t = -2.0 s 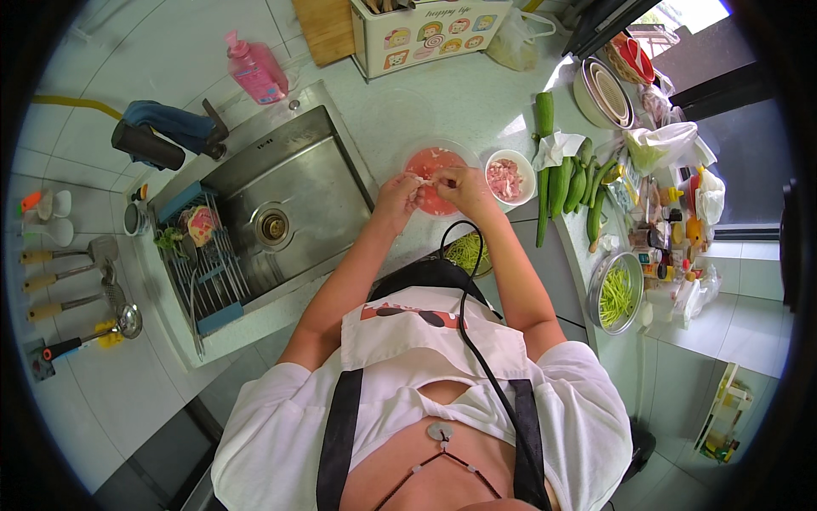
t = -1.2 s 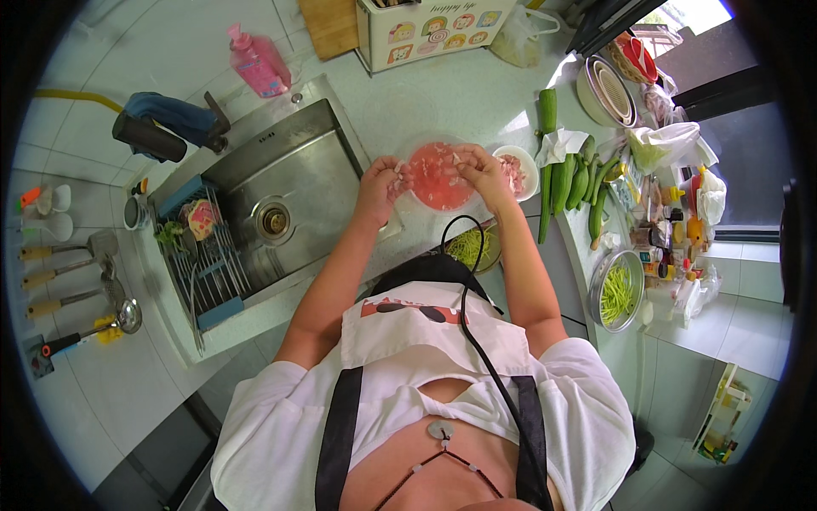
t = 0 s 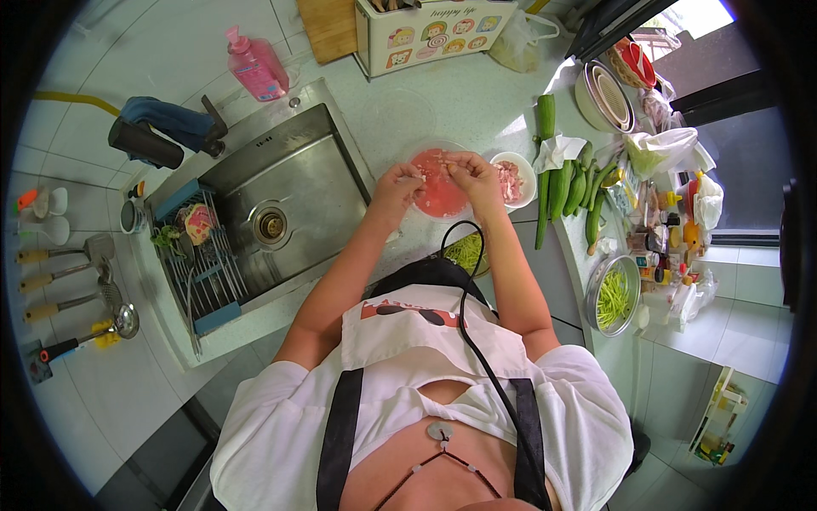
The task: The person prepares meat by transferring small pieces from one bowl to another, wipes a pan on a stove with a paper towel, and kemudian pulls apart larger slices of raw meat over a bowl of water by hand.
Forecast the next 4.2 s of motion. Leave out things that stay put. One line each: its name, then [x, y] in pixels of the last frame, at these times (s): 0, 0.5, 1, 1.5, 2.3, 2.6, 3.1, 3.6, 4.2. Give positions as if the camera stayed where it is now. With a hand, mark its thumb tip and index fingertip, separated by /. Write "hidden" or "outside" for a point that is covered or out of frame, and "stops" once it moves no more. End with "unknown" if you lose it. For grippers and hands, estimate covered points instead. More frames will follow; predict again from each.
small raw meat piece: [448, 162] [477, 175] [498, 171] hidden hidden hidden hidden hidden hidden
bunch of pale meat scraps: [414, 187] [397, 182] [396, 192] [389, 195] [398, 189] [402, 188] [409, 186] stops
left hand: [419, 181]/[417, 174] [387, 166]/[394, 179] [397, 166]/[390, 180] [388, 169]/[391, 175] [396, 171]/[403, 172] [423, 179]/[424, 173] [433, 183]/[432, 177] [416, 178]/[422, 174] [415, 173]/[422, 168]
right hand: [452, 166]/[448, 159] [478, 174]/[474, 169] [499, 172]/[498, 167] [439, 178]/[433, 167] [446, 175]/[439, 169] [446, 179]/[443, 173] [442, 184]/[448, 177] [454, 180]/[450, 174] [456, 179]/[452, 176]

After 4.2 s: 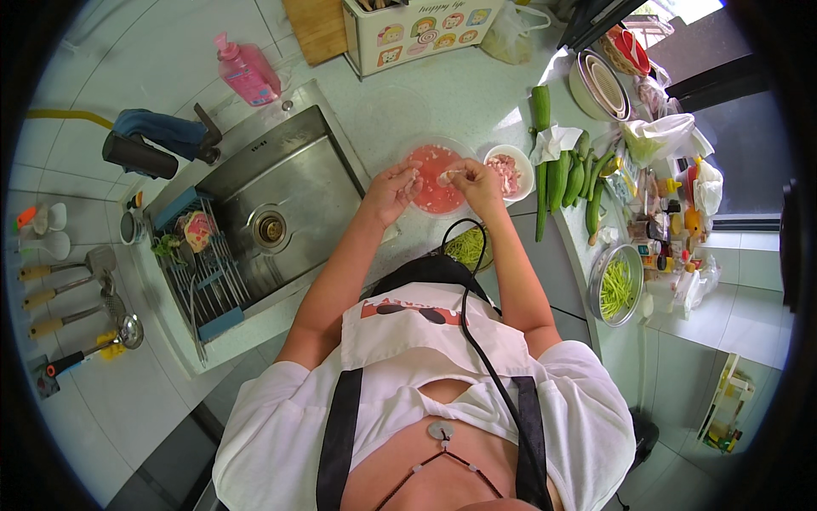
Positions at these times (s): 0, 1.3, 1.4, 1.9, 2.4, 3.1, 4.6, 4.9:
small raw meat strip: [448, 175] [450, 171] [452, 171] [505, 160] hidden hidden hidden hidden
bunch of pale meat scraps: [410, 187] [404, 186] [403, 185] [385, 190] [379, 194] stops
left hand: [411, 170]/[417, 165] [399, 162]/[406, 173] [399, 162]/[406, 173] [376, 157]/[381, 181] [369, 161]/[373, 185] [361, 166]/[368, 189] stops
right hand: [452, 175]/[448, 172] [448, 170]/[441, 168] [449, 170]/[441, 168] [507, 159]/[504, 156] [462, 178]/[455, 166] [426, 186]/[426, 169] [411, 148]/[409, 163] [418, 149]/[416, 160]

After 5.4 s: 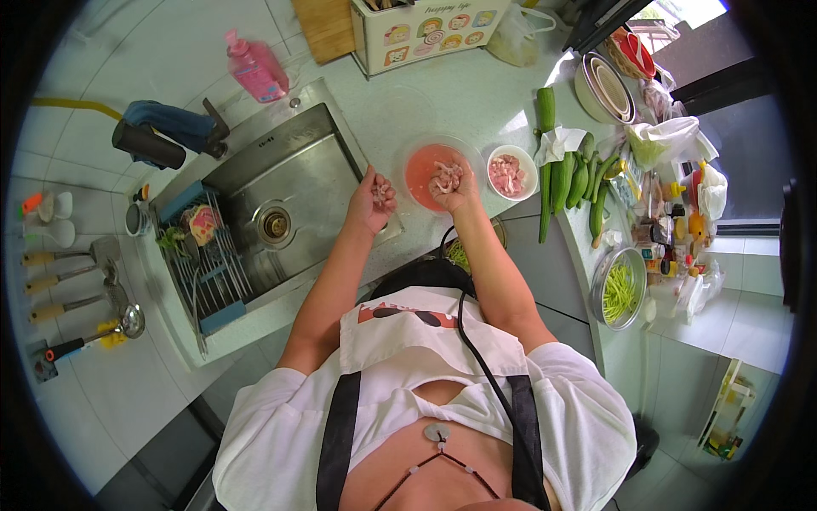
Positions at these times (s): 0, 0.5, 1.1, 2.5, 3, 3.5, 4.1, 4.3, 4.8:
right hand: [455, 153]/[440, 162] [452, 163]/[444, 152] [464, 153]/[457, 159] [450, 155]/[446, 152] [455, 142]/[440, 153] [461, 136]/[453, 158] stops

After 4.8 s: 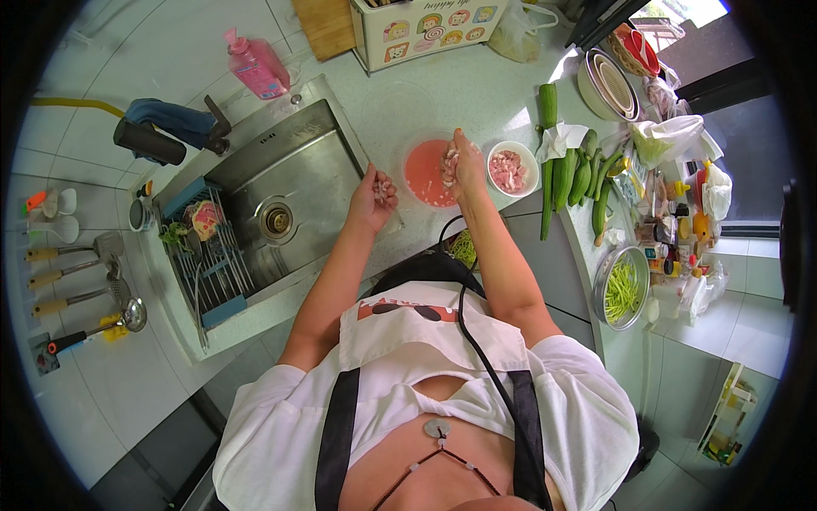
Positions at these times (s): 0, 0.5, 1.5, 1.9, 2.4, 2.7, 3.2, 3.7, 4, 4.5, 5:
handful of raw meat pieces: [449, 166] [450, 166] [506, 166] stops
tiny raw meat scrap: hidden hidden hidden hidden hidden hidden hidden [422, 164] [425, 169] [444, 159] [453, 161]
left hand: [372, 163]/[379, 181] [373, 164]/[380, 181] [378, 160]/[384, 176] [371, 155]/[378, 172] [390, 173]/[384, 169] [383, 178]/[379, 172] [375, 179]/[375, 173] [377, 178]/[379, 171] [379, 176]/[382, 168] [385, 173]/[389, 165] [383, 168]/[393, 164]
right hand: [459, 131]/[455, 150] [460, 133]/[455, 154] [516, 144]/[515, 150] [524, 152]/[523, 154] [451, 180]/[444, 161] [448, 181]/[441, 156] [422, 178]/[421, 171] [413, 169]/[415, 170] [418, 167]/[418, 168] [443, 158]/[444, 159] [452, 161]/[455, 160]

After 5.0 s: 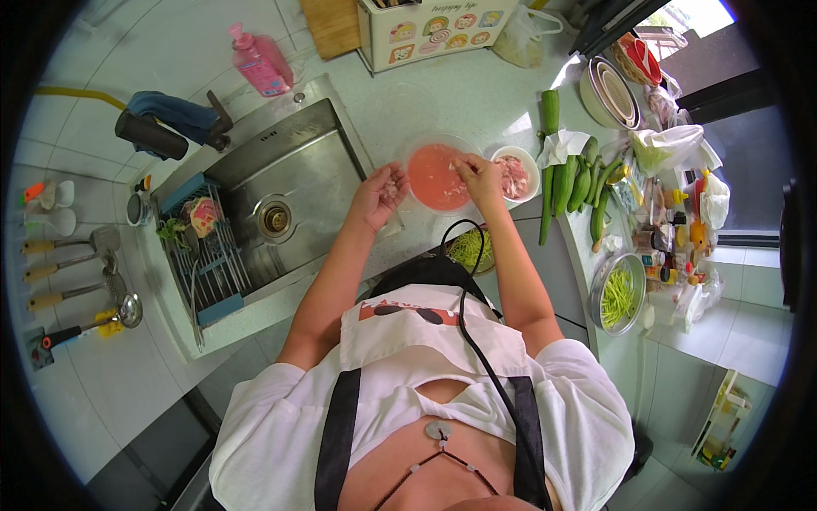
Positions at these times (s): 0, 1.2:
tiny raw meat scrap: [454, 165] [410, 169]
right hand: [454, 164]/[457, 164] [429, 168]/[428, 162]

